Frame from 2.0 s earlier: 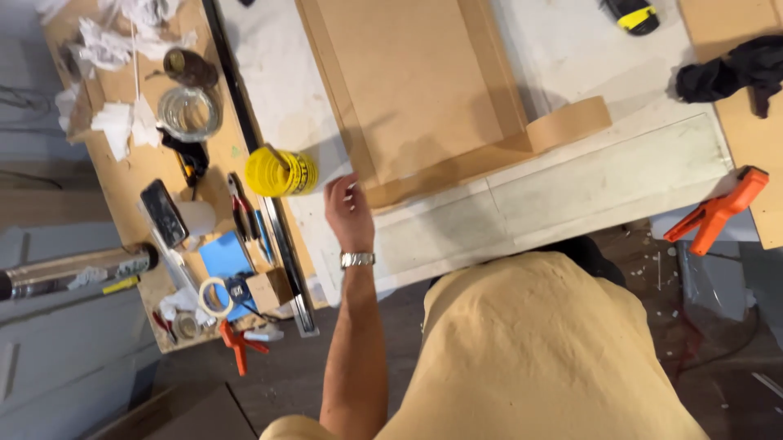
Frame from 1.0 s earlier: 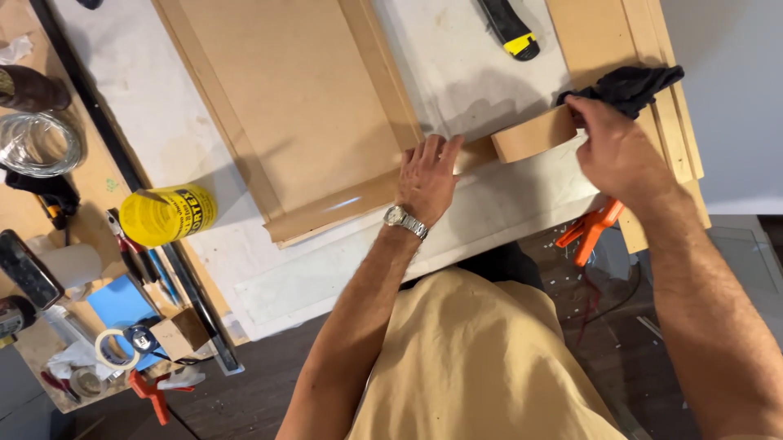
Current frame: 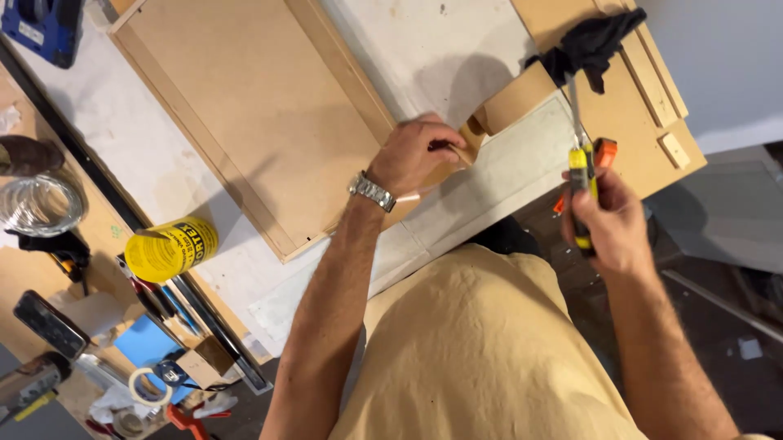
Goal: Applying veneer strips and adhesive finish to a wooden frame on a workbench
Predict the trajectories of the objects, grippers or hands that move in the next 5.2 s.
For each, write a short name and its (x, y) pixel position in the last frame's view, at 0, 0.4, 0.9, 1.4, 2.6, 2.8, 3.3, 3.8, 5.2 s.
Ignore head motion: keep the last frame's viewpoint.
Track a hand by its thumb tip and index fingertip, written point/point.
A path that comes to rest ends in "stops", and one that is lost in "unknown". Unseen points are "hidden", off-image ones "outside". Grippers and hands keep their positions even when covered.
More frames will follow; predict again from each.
roll of brown paper tape: (514, 98) (514, 98) (514, 98) (514, 98) (514, 98) (514, 98) (514, 98) (505, 118) (342, 220)
brown paper tape strip: (422, 189) (443, 177) (452, 184) (441, 174) (414, 188) (406, 192) (398, 59) (398, 59) hidden
yellow and black utility knife: (582, 189) (564, 226) (548, 148) (572, 188) (658, 166) (772, 159) (630, 90) (536, 64) (536, 64)
left hand: (463, 158)/(464, 147) (487, 136)/(489, 131) (506, 146)/(502, 138) (485, 131)/(496, 118) (462, 165)/(473, 137) (457, 151)/(465, 153) (408, 29)/(390, 34) (470, 155)/(457, 122) (282, 260)/(270, 254)
right hand: (576, 191)/(570, 185) (547, 234)/(546, 235) (516, 154)/(529, 142) (557, 191)/(570, 214) (639, 157)/(624, 149) (754, 129)/(743, 120) (619, 106)/(630, 84) (549, 131)/(495, 78) (350, 227)/(341, 198)

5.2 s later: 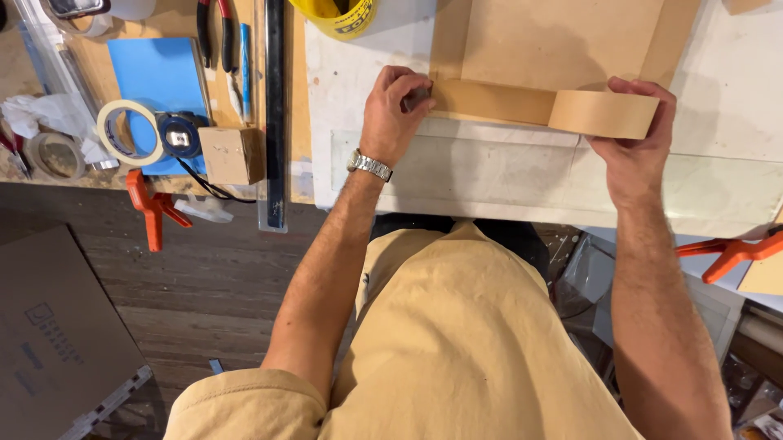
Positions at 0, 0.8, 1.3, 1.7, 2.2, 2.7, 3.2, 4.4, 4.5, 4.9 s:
roll of brown paper tape: (602, 114) (597, 106) (596, 107) (595, 107) (695, 114) (766, 119) outside outside outside outside
brown paper tape strip: (492, 101) (489, 100) (489, 99) (489, 98) (537, 100) (570, 102) (552, 103) (545, 100) (554, 105) (621, 95)
left hand: (430, 104)/(429, 86) (423, 107)/(433, 83) (424, 106)/(434, 80) (424, 108)/(436, 82) (424, 109)/(437, 80) (425, 106)/(439, 80) (425, 106)/(437, 80) (423, 107)/(434, 79) (419, 105)/(431, 79) (591, 97)/(620, 83)
right hand: (581, 128)/(636, 90) (581, 124)/(629, 79) (579, 123)/(630, 80) (580, 123)/(625, 77) (682, 132)/(740, 87) (755, 138)/outside (574, 141)/(647, 102) (664, 111)/(715, 87) (714, 127)/outside (745, 139)/outside

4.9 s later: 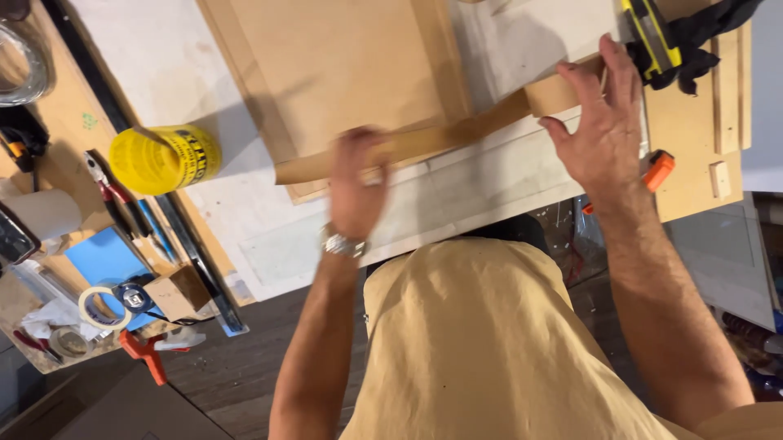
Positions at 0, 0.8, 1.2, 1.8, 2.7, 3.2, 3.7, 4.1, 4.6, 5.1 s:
roll of brown paper tape: (565, 88) (603, 74) (563, 81) (574, 68) (592, 46) stops
brown paper tape strip: (398, 145) (491, 187) (504, 181) (589, 239) (590, 189) (549, 202) (502, 217) (528, 223) (518, 247) (549, 216)
yellow and black utility knife: (651, 34) (651, 34) (651, 34) (651, 34) (651, 34) (640, 28) (708, 71) (588, 278) (598, 267) (601, 260)
left hand: (379, 155)/(387, 140) (514, 163)/(534, 134) (535, 150)/(542, 137) (606, 221)/(611, 190) (626, 170)/(614, 164) (566, 152)/(559, 162) (531, 164)/(535, 167) (552, 195)/(555, 196) (550, 252)/(564, 191) (570, 234)/(561, 222)
right hand: (538, 120)/(565, 62) (560, 104)/(622, 28) (598, 56)/(621, 24) unknown

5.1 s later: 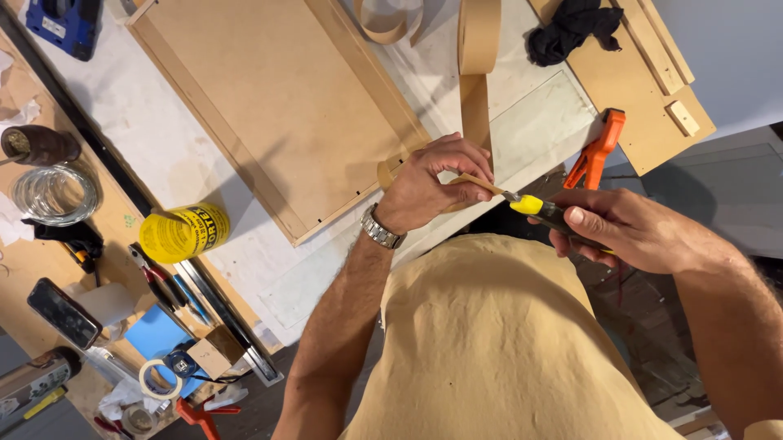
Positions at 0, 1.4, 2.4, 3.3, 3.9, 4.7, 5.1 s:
roll of brown paper tape: (480, 34) (465, 97) outside stops
brown paper tape strip: (471, 186) (350, 244) (404, 198) (698, 30) (673, 4) (419, 228) (408, 252)
yellow and black utility knife: (557, 219) outside stops
left hand: (493, 196)/(483, 188) (444, 135)/(432, 110) (391, 216)/(378, 205) (639, 72)/(601, 74) (682, 18)/(664, 56) (381, 245)/(380, 252) (329, 287)/(325, 279)
right hand: (563, 214)/(545, 240) (465, 133)/(469, 43) (392, 170)/(400, 165) outside outside (459, 174)/(454, 135) (436, 230)/(430, 223)

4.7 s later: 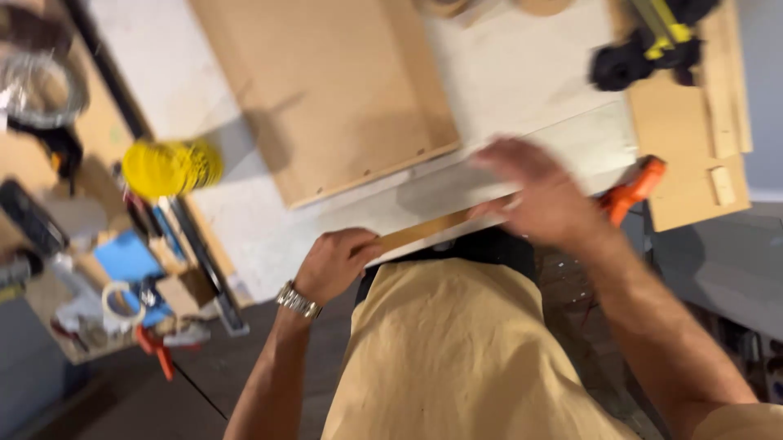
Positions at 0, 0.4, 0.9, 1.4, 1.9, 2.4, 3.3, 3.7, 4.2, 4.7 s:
brown paper tape strip: (422, 230) (402, 246) (388, 207) (386, 214) (386, 219) (386, 219) (386, 219) (391, 213) (402, 207) (390, 211)
yellow plastic cup: (171, 167) (171, 167) (171, 167) (171, 167) (171, 167) (189, 179) (198, 198) stops
foam brush with wooden handle: (164, 160) (164, 160) (164, 160) (164, 160) (164, 160) (164, 160) (144, 230) (251, 232) (309, 256) (477, 205)
left hand: (380, 243)/(377, 248) (315, 264)/(314, 255) (303, 250)/(290, 238) (299, 252)/(288, 248) (237, 245)/(213, 242) (206, 207)/(193, 205) (165, 271)/(143, 266) (248, 288)/(254, 280) (269, 282)/(281, 277) (279, 281)/(289, 271)
right hand: (482, 196)/(489, 153) (439, 239)/(435, 229) (427, 193)/(425, 178) (437, 194)/(444, 180) (432, 142)/(440, 140) (220, 192)/(206, 160) (149, 266)/(150, 255) (244, 241)/(259, 238) (310, 257)/(310, 252) (486, 210)/(482, 206)

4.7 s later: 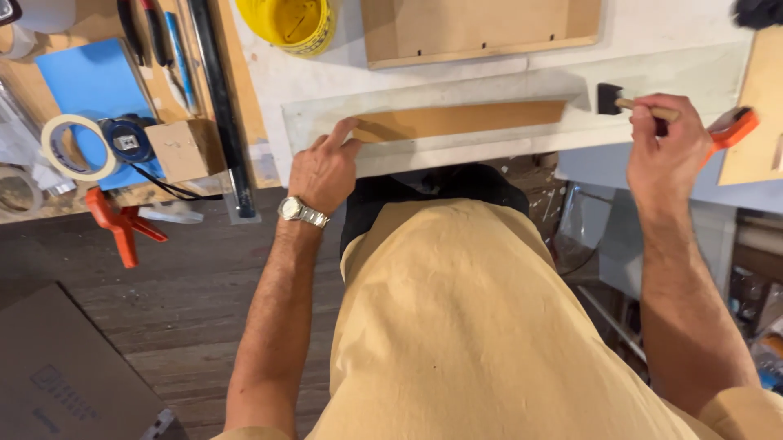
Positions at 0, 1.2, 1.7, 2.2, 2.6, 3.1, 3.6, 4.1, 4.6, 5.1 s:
foam brush with wooden handle: (626, 104) (541, 107) (573, 104) (429, 110) (631, 92) (642, 113) (574, 93) (454, 114) (314, 140) (449, 137)
left hand: (343, 158)/(355, 150) (337, 158)/(352, 151) (341, 157)/(355, 150) (345, 156)/(352, 156) (346, 153)/(359, 150) (343, 151)/(353, 153) (339, 166)/(350, 157) (359, 275)/(360, 270) (379, 321)/(382, 318) (377, 306)/(379, 301)
right hand: (645, 107)/(639, 102) (565, 116)/(554, 107) (590, 111)/(584, 101) (452, 114)/(443, 102) (644, 101)/(639, 91) (654, 119)/(653, 110) (574, 92)/(582, 87) (448, 122)/(458, 108) (315, 148)/(318, 133) (437, 145)/(452, 132)

